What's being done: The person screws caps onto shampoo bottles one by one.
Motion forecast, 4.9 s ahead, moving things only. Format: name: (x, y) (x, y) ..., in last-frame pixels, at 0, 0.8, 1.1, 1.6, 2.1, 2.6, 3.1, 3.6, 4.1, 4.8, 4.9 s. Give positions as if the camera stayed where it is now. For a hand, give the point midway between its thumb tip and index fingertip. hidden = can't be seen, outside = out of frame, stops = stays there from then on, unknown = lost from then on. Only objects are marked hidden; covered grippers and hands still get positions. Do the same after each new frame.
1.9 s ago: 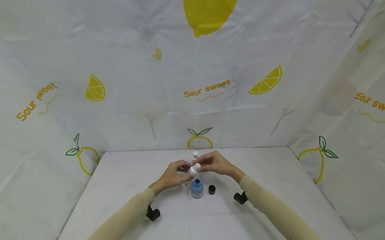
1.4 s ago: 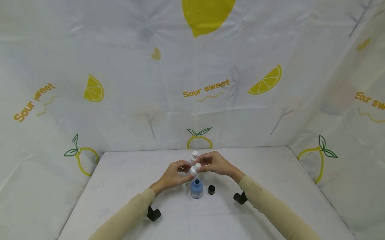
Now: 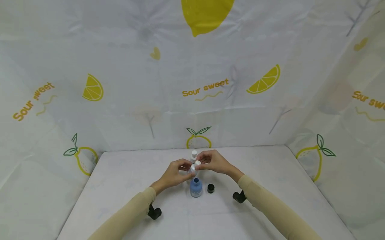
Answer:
black bottle cap: (211, 189) (211, 189) (211, 189) (211, 189) (211, 189) (211, 189) (211, 189) (211, 189) (211, 188) (210, 179) (209, 178)
left hand: (198, 171) (200, 171) (200, 172) (195, 172) (197, 185) (201, 187) (200, 187) (199, 187) stops
right hand: (201, 167) (207, 162) (210, 164) (211, 166) (212, 167) (215, 171) (218, 176) (216, 186) (215, 190) (213, 181) (212, 179)

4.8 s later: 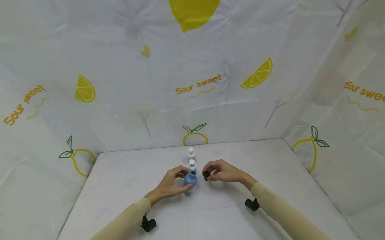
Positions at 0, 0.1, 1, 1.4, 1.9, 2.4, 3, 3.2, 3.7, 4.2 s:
black bottle cap: (206, 175) (206, 174) (200, 173) (197, 174) (195, 176) stops
right hand: (210, 177) (209, 175) (202, 175) (200, 176) (197, 179) (198, 181) (198, 182) (198, 181) (199, 177) (200, 178)

